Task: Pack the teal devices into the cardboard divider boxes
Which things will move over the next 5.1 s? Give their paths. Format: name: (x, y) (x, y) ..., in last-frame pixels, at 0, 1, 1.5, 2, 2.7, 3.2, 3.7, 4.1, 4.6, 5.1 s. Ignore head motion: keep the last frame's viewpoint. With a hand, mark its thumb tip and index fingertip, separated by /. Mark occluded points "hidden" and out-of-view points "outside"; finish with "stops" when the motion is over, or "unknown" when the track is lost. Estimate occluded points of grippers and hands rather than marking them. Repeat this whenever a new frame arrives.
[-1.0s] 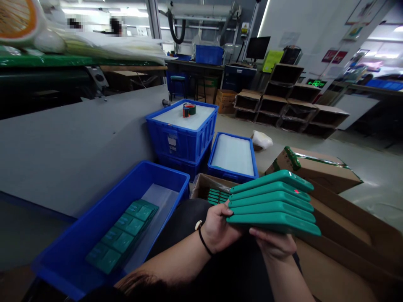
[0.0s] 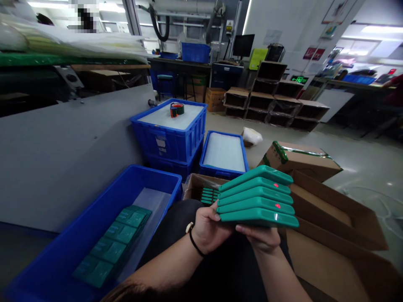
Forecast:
stack of teal devices: (258, 198) (225, 197) (211, 180) (209, 192) (209, 194) (207, 198) (208, 202) (209, 206) stops
left hand: (219, 219)/(236, 187) (228, 230)/(216, 167) (212, 203)/(212, 167) (211, 200)/(209, 183) (211, 205)/(209, 186) (206, 208)/(207, 188) (204, 208)/(208, 191) (207, 202)/(209, 196) stops
right hand: (237, 228)/(236, 210) (216, 232)/(225, 188) unknown

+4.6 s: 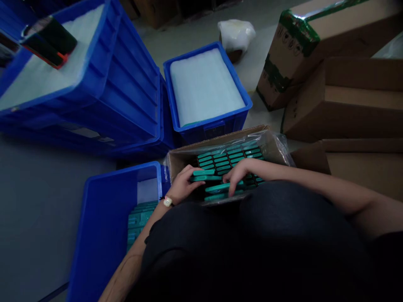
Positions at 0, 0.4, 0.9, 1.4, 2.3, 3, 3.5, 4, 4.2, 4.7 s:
stack of teal devices: (212, 182) (211, 183) (215, 187) (215, 181) (208, 183) (214, 187) (219, 189) (220, 190) (219, 192) (217, 194)
left hand: (204, 182)/(204, 172) (203, 183)/(205, 170) (208, 186)/(203, 186) (203, 186)/(209, 169) (188, 159)/(196, 154) (209, 176)/(212, 165) (209, 175)/(213, 169) (203, 189)/(213, 182) (202, 197)/(215, 184) (197, 174)/(202, 163)
right hand: (230, 198)/(226, 189) (232, 198)/(225, 192) (229, 197)/(226, 191) (224, 196)/(221, 189) (231, 193)/(226, 180) (233, 196)/(231, 186) (222, 189)/(228, 183) (216, 184)/(228, 184) (224, 190)/(227, 187) (230, 197)/(222, 191)

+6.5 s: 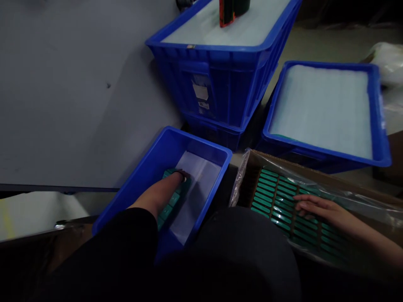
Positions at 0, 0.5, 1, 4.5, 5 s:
right hand: (303, 202)/(294, 200) (341, 218)/(319, 205) unknown

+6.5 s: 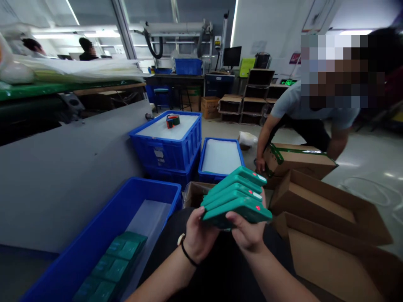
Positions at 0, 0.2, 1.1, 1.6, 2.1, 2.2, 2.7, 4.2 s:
stack of teal devices: (236, 200) (218, 204) (210, 178) (202, 200) (192, 204) (193, 200) (195, 194) (197, 197)
left hand: (203, 205)/(217, 200) (195, 199)/(210, 195) (205, 187)/(200, 173) (187, 202)/(192, 193) stops
right hand: (226, 213)/(250, 186) (214, 206)/(226, 189) (214, 187)/(221, 166) (206, 206)/(206, 188) (196, 212)/(190, 194) (196, 208)/(191, 191) (200, 203)/(194, 188) (201, 194)/(200, 190)

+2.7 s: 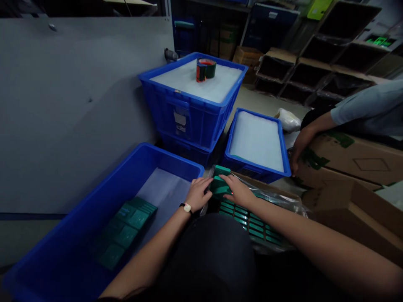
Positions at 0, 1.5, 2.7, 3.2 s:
stack of teal devices: (220, 182) (222, 186) (228, 177) (229, 174)
left hand: (210, 192)/(215, 180) (211, 191)/(216, 178) (220, 180)/(220, 178) (222, 183)/(223, 182)
right hand: (225, 195)/(220, 175) (228, 184)/(226, 178) (236, 174)/(235, 167) (237, 172)/(237, 165)

